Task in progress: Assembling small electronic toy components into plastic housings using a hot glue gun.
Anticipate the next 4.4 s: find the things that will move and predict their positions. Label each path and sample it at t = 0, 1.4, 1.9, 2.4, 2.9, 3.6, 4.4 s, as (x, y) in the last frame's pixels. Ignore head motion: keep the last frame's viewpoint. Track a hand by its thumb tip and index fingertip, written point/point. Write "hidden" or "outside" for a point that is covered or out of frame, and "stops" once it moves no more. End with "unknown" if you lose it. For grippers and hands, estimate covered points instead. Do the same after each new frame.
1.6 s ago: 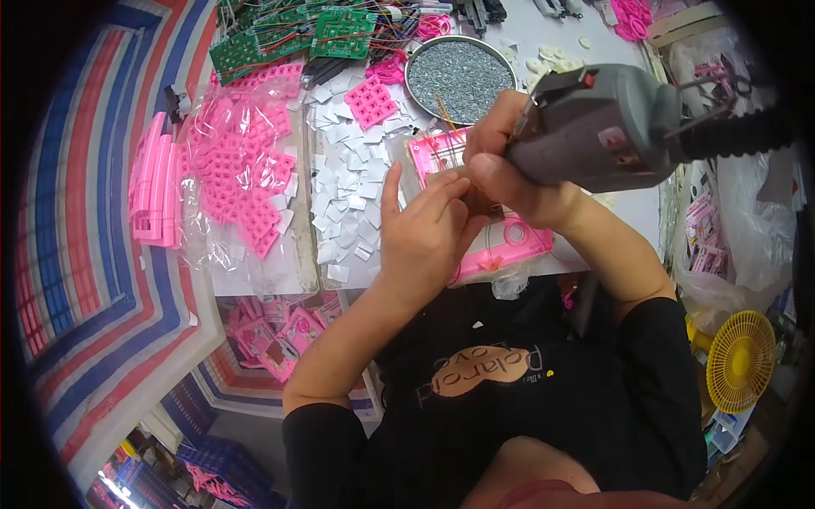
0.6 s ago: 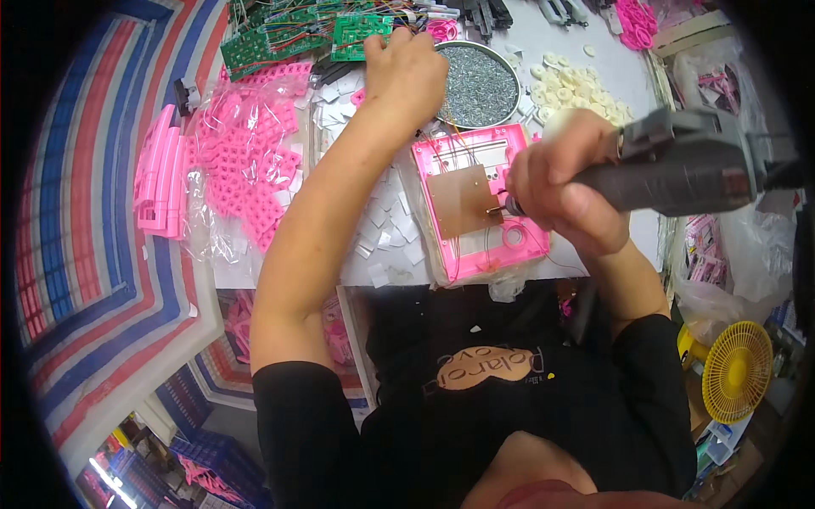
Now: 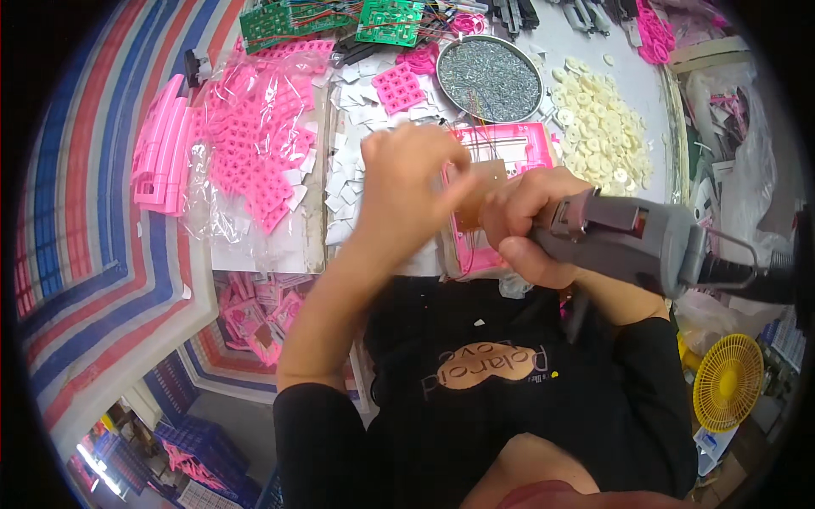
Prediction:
gray electric screwdriver: (618, 239) (563, 111) (613, 51) stops
left hand: (473, 176)/(463, 166) (499, 276)/(499, 263) (476, 244)/(478, 237) (475, 224)/(473, 207) (475, 221)/(472, 216) (471, 226)/(472, 219) (479, 224)/(479, 221)
right hand: (497, 243)/(519, 226) (436, 170)/(459, 149) (495, 217)/(469, 184) (497, 212)/(483, 191) (496, 212)/(492, 199) (498, 210)/(495, 191) (501, 232)/(502, 214)

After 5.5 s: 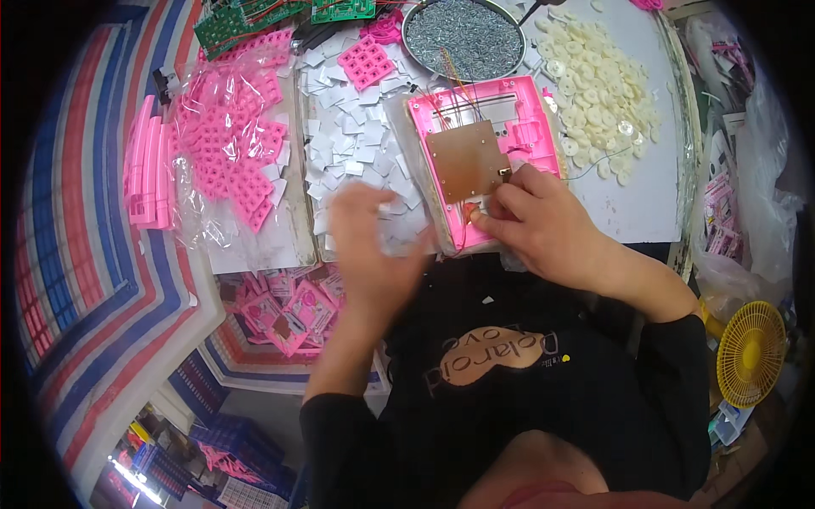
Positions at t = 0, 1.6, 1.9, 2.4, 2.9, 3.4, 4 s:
pink housing with brown circuit board: (484, 163) (499, 152) (499, 154) (503, 164) stops
left hand: (401, 204)/(392, 198) (500, 247)/(506, 229) (500, 241)/(503, 232) (500, 250)/(543, 222) (502, 250)/(545, 223) (445, 97)/(438, 88) (467, 131)/(467, 124)
right hand: (509, 235)/(484, 217) (546, 245)/(550, 232) (551, 234)/(560, 228) (555, 232)/(546, 207) (509, 114)/(519, 115) (477, 162)/(461, 145) (479, 92)/(477, 81)

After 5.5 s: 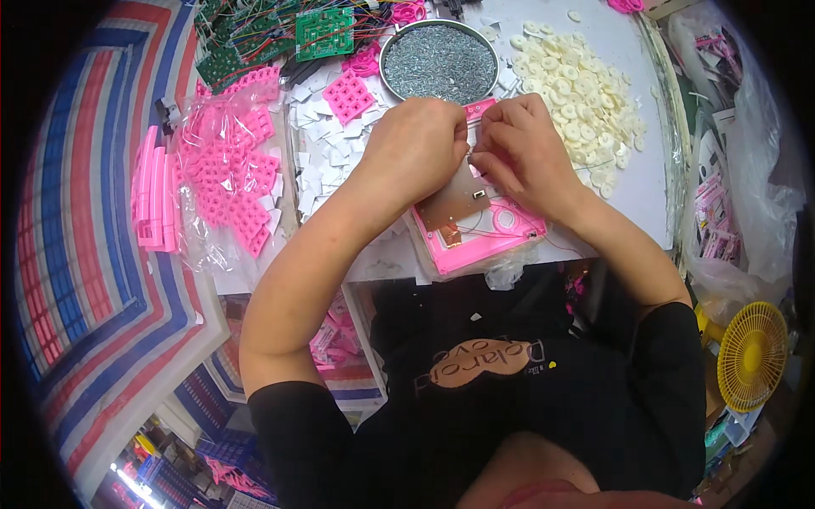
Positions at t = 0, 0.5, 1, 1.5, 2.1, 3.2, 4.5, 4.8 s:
left hand: (459, 143)/(451, 137) (461, 145)/(452, 139) (459, 139)/(449, 136) (436, 124)/(437, 118) (408, 124)/(398, 110) (439, 176)/(436, 165) (417, 165)/(414, 157) (427, 173)/(421, 165)
right hand: (482, 159)/(489, 147) (493, 179)/(487, 167) (497, 176)/(486, 164) (499, 168)/(486, 154) (504, 157)/(489, 143) (534, 99)/(523, 72) (493, 174)/(488, 138) (476, 195)/(450, 149)

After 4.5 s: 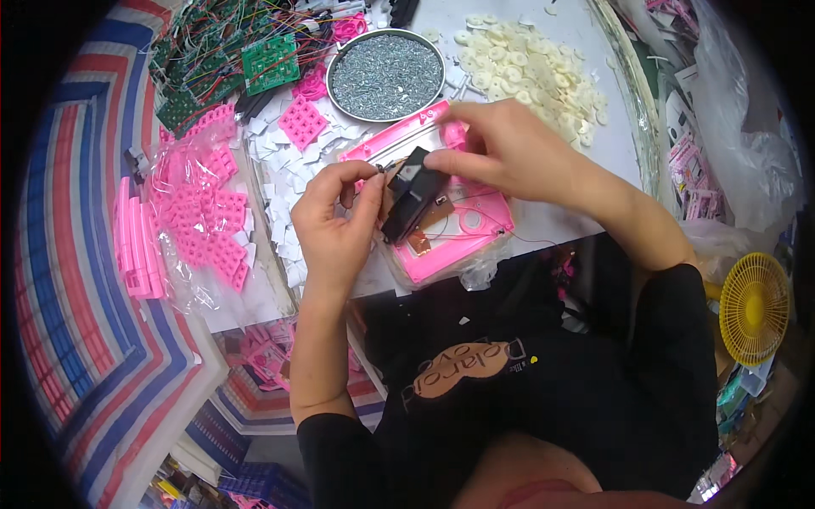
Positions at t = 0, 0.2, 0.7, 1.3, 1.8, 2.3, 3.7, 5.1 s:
gray electric screwdriver: outside outside outside outside outside (457, 3) (627, 172) outside
left hand: (375, 180)/(370, 173) (385, 186)/(378, 179) (382, 196)/(384, 185) (388, 205)/(385, 200) (399, 173)/(391, 168) (384, 78)/(371, 80) (429, 217)/(420, 210) (421, 215)/(398, 184)
right hand: (450, 176)/(441, 141) (437, 200)/(400, 160) (440, 206)/(409, 165) (435, 208)/(410, 193) (453, 195)/(425, 171) outside (476, 256)/(467, 146) (468, 189)/(415, 146)

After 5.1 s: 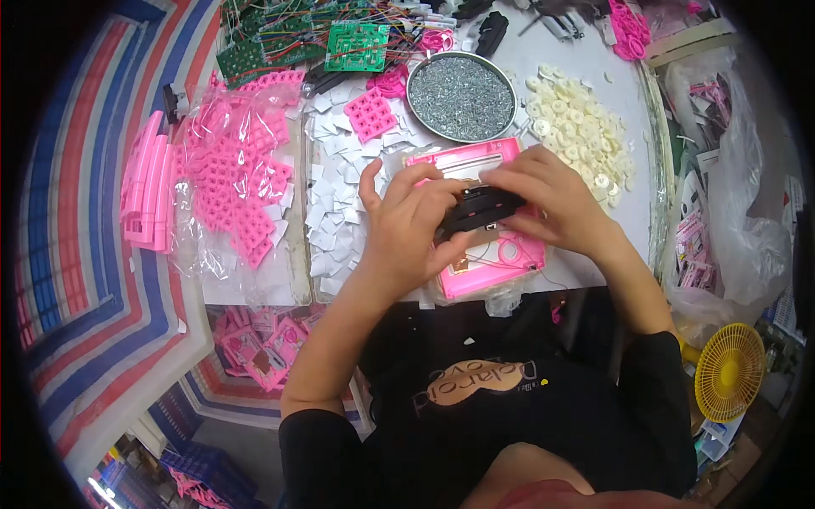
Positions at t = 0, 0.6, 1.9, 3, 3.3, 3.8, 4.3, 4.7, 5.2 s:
gray electric screwdriver: (550, 8) hidden (531, 40) (698, 202) (679, 122) (603, 82) (676, 34) stops
pink housing with brown circuit board: (474, 219) (474, 219) (474, 219) (474, 219) (474, 219) (476, 221) (272, 388) hidden hidden
black plastic roller mechanism: (476, 207) (477, 168) (475, 160) (475, 160) (478, 158) (472, 163) (260, 369) hidden hidden
round pink plastic dial: hidden hidden hidden hidden hidden hidden (630, 44) (628, 68) (512, 233)
left hand: (466, 235)/(459, 201) (462, 229)/(426, 178) (461, 90)/(443, 92) (498, 229)/(503, 220) (476, 173)/(479, 164) (475, 175)/(476, 143) (262, 391)/(248, 359) (382, 326)/(387, 297) (521, 250)/(513, 242)
right hand: (514, 222)/(486, 170) (497, 159)/(495, 165) outside (643, 233)/(631, 166) (575, 120)/(576, 83) (490, 109)/(498, 97) (623, 49)/(626, 34) (615, 79)/(620, 58) (529, 235)/(535, 207)

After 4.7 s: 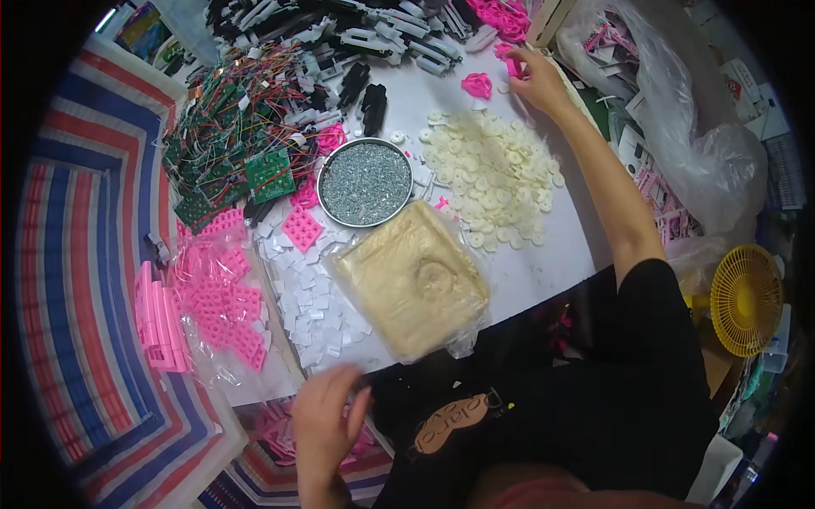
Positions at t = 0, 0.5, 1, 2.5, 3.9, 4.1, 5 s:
round pink plastic dial: (513, 64) (441, 286) (435, 274) (426, 279) hidden hidden hidden
empty pink housing panel: (164, 319) (164, 319) (164, 319) (280, 290) (363, 272) (378, 289) (379, 298)
Hello Kitty printed card: hidden hidden hidden (659, 109) (307, 331) (354, 310) (360, 330)
left hand: (362, 395)/(355, 372) (450, 299)/(445, 293) (451, 330)/(434, 291) (259, 343)/(231, 308) (305, 358)/(219, 316) (367, 326)/(278, 277) (360, 336)/(284, 305)
right hand: (507, 81)/(504, 58) (453, 283)/(445, 259) (434, 257)/(437, 248) (648, 105)/(655, 94) (391, 244)/(361, 242) (391, 263)/(357, 258) (376, 297)/(354, 282)

